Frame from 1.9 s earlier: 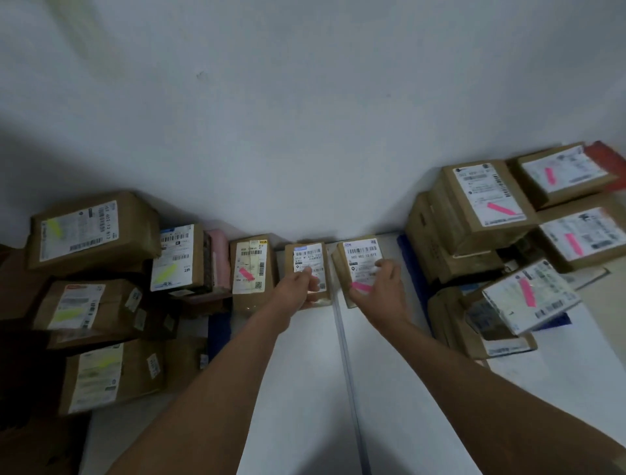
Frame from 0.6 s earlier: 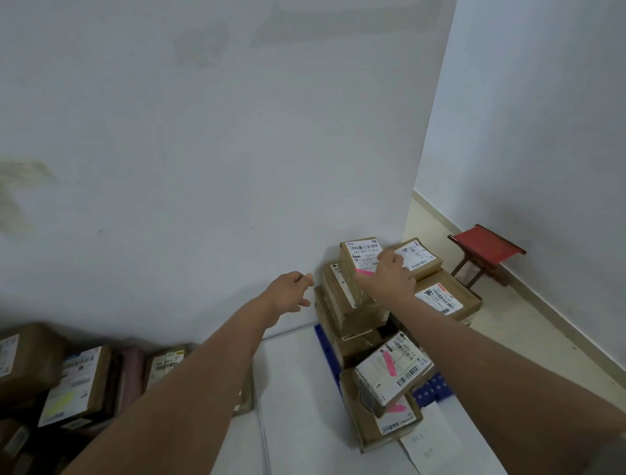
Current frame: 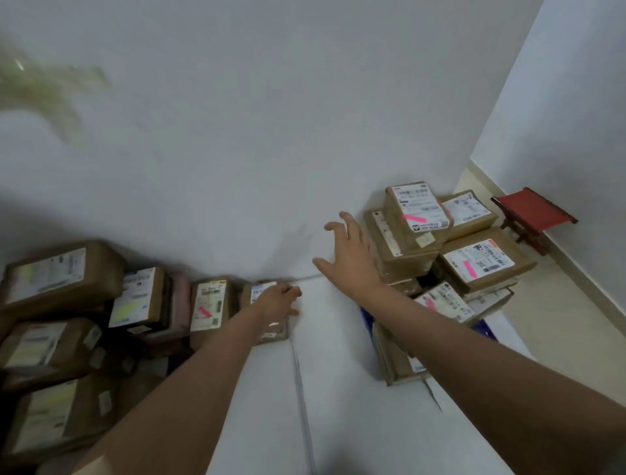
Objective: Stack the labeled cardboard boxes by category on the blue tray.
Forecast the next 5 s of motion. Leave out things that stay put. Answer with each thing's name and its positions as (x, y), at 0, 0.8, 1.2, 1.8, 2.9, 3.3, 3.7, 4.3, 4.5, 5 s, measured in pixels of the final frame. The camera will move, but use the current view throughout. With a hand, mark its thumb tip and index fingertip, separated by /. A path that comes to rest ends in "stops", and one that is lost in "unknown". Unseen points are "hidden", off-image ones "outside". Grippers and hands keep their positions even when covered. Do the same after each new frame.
cardboard box with blue-topped label and pink sticker: (264, 310) (268, 309) (273, 310) (274, 354) (367, 446) (497, 418) (511, 376) (464, 356) (473, 348) (457, 293)
narrow taped box with full-face label and pink sticker: (442, 306) (442, 306) (442, 306) (442, 306) (442, 306) (442, 306) (424, 315) (417, 304) (408, 305) (393, 310)
left hand: (298, 290)/(302, 297) (198, 351)/(205, 355) (200, 349)/(207, 352) (252, 369)/(249, 371) (304, 385)/(305, 388) (353, 369)/(348, 370) (434, 358)/(394, 300) (408, 334)/(404, 292) (401, 338)/(394, 291) (399, 335)/(391, 291)
right hand: (315, 258)/(327, 228) (243, 331)/(276, 303) (240, 332)/(287, 310) (262, 371)/(294, 358) (380, 449)/(365, 472) (504, 426)/(477, 439) (534, 393)/(499, 400) (492, 376)/(462, 378) (495, 371)/(462, 369) (484, 315)/(459, 317)

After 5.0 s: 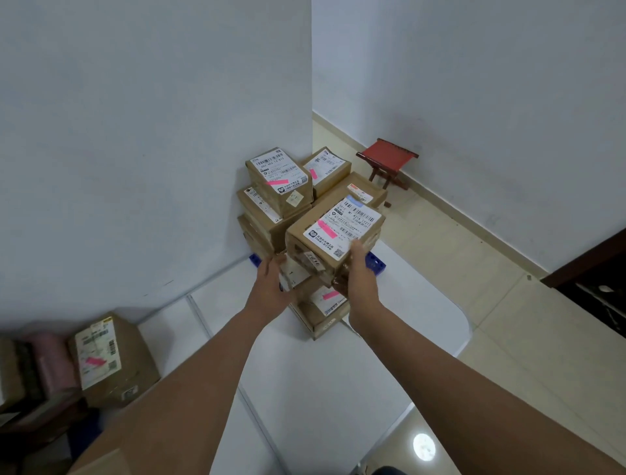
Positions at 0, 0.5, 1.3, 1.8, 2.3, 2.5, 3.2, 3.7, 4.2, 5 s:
cardboard box with blue-topped label and pink sticker: (335, 234) (310, 237) (316, 242) stops
cardboard box with yellowish label and pink sticker: (113, 360) (113, 360) (113, 360) (113, 360) (113, 360) (111, 355) (169, 341) (176, 354) (159, 204) (343, 145)
left hand: (302, 288)/(284, 254) (298, 286)/(270, 252) (292, 288)/(267, 256) (224, 359)/(201, 335) (99, 445)/(82, 427) (91, 456)/(85, 438) (97, 444)/(103, 434) (130, 405)/(131, 390) (131, 248)/(145, 248) (285, 169)/(279, 162)
right hand: (353, 242)/(341, 253) (327, 241)/(326, 260) (348, 268)/(340, 281) (272, 321)/(278, 332) (110, 389)/(149, 360) (79, 402)/(114, 352) (135, 388)/(165, 344) (156, 384)/(182, 340) (157, 246)/(186, 205) (354, 155)/(371, 133)

